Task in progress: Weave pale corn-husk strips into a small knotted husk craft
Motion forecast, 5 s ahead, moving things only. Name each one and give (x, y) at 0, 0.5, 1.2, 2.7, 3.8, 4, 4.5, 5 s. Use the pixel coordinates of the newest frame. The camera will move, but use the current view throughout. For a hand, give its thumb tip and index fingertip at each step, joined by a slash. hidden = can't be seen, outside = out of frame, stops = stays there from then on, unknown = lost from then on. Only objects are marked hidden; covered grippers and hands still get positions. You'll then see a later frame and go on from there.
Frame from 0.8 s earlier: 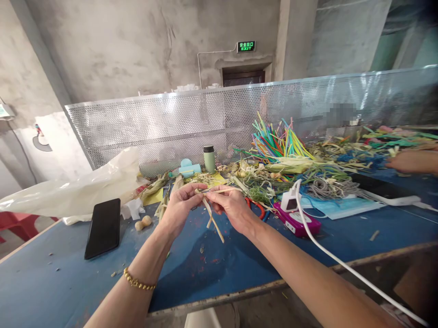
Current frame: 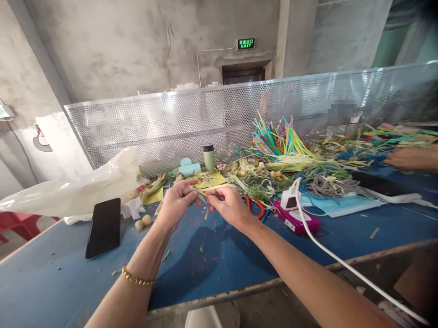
pale knotted corn-husk strips: (201, 192) (203, 196) (203, 197) (203, 201) (200, 196) (197, 195) (196, 194) (199, 201)
left hand: (203, 190)/(200, 183) (204, 195)/(200, 200) (207, 196)/(202, 202) (208, 203)/(204, 203) (205, 194)/(201, 195) (202, 192)/(197, 192) (197, 195)/(192, 194) (204, 201)/(198, 199)
right hand: (208, 199)/(206, 204) (207, 202)/(207, 203) (202, 203)/(204, 207) (201, 209)/(210, 212) (201, 210)/(210, 211) (201, 202)/(208, 207) stops

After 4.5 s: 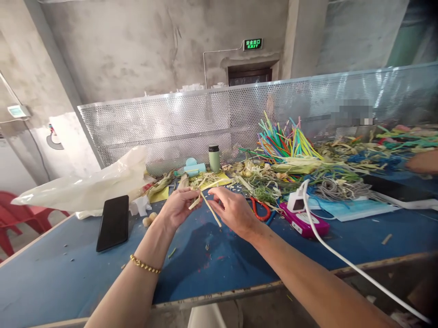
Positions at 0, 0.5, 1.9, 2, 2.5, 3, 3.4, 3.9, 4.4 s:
pale knotted corn-husk strips: (201, 194) (204, 201) (206, 201) (206, 201) (207, 198) (208, 199) (210, 200) stops
left hand: (203, 194)/(198, 194) (210, 201)/(203, 199) (213, 200)/(206, 199) (214, 201)/(208, 198) (212, 197)/(206, 200) (213, 199)/(208, 200) (213, 204)/(210, 206) (214, 202)/(211, 206) (216, 201)/(210, 206)
right hand: (208, 200)/(206, 198) (208, 202)/(208, 209) (211, 200)/(210, 205) (211, 200)/(212, 207) (214, 197)/(210, 200) (215, 198)/(214, 202) (217, 197)/(217, 200) stops

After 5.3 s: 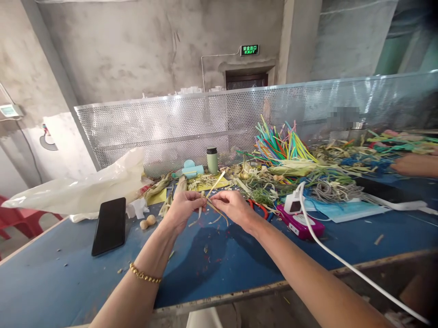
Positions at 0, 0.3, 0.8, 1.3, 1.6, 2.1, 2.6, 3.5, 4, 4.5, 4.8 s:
left hand: (211, 199)/(206, 206) (211, 200)/(207, 206) (211, 199)/(206, 206) (210, 198)/(205, 204) (211, 199)/(205, 206) (212, 200)/(207, 205) (214, 201)/(209, 204) (203, 203)/(200, 207) (206, 203)/(204, 211) (207, 204)/(205, 211) (209, 206)/(207, 212)

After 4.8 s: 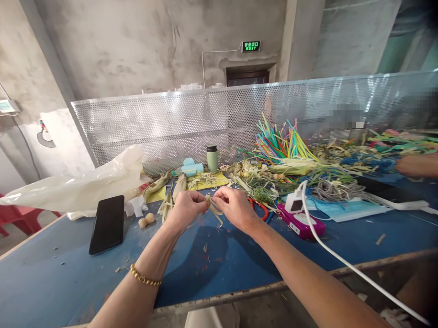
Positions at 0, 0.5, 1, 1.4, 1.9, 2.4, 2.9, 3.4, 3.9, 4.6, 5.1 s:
pale knotted corn-husk strips: (209, 201) (211, 203) (217, 210) (222, 218) (211, 205) (212, 205) (216, 211) (218, 215) (215, 212) (213, 202) (211, 199)
left hand: (209, 204)/(206, 210) (209, 208)/(207, 212) (215, 218)/(209, 219) (220, 226)/(216, 228) (210, 209)/(207, 213) (218, 201)/(212, 212) (225, 210)/(216, 220) (227, 212)/(216, 223) (222, 206)/(215, 214) (223, 198)/(212, 209) (217, 195)/(210, 208)
right hand: (214, 198)/(216, 203) (213, 195)/(210, 199) (211, 195)/(210, 200) (212, 183)/(211, 186) (215, 203)/(214, 211) (217, 201)/(217, 207) (213, 199)/(217, 206) (211, 200)/(216, 205) (216, 188)/(217, 193) (215, 190)/(220, 197) (216, 185)/(216, 196)

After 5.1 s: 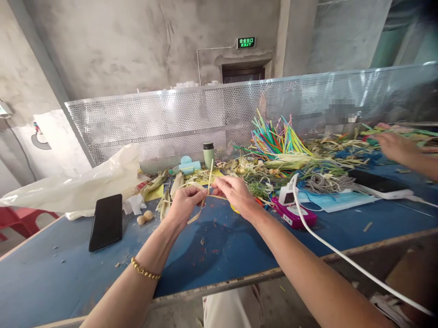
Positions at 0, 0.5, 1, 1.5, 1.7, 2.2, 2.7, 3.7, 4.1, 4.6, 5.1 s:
left hand: (213, 190)/(206, 203) (213, 193)/(208, 200) (209, 189)/(205, 194) (207, 186)/(203, 193) (206, 185)/(202, 192) (214, 195)/(211, 200) (216, 192)/(208, 206) (210, 193)/(205, 199) stops
right hand: (212, 181)/(212, 192) (209, 193)/(210, 198) (205, 198)/(211, 208) (207, 198)/(211, 207) (207, 199)/(211, 207) (213, 185)/(215, 192) (210, 188)/(213, 195) (210, 193)/(212, 200) (209, 191)/(210, 195) (210, 191)/(213, 196) (210, 189)/(215, 194)

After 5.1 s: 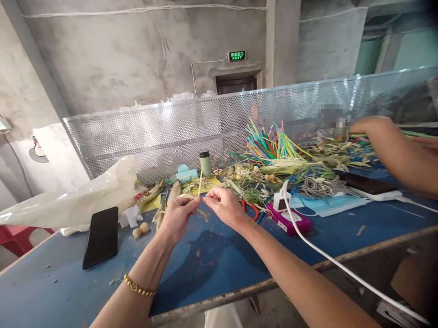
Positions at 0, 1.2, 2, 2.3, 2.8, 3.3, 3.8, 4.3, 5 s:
pale knotted corn-husk strips: (201, 199) (205, 203) (205, 205) (206, 205) (206, 205) (208, 211) (208, 212) (209, 215) (205, 204)
left hand: (204, 197)/(199, 207) (210, 202)/(204, 211) (208, 202)/(205, 208) (211, 203)/(208, 209) (209, 203)/(204, 212) (212, 209)/(206, 218) (214, 209)/(210, 217) (217, 216)/(210, 224) (206, 200)/(204, 208)
right hand: (204, 198)/(209, 203) (206, 194)/(213, 202) (207, 192)/(213, 200) (206, 193)/(213, 201) (207, 192)/(212, 200) (210, 190)/(217, 202) (202, 200)/(208, 207) (202, 201)/(208, 208) (206, 196)/(214, 204)

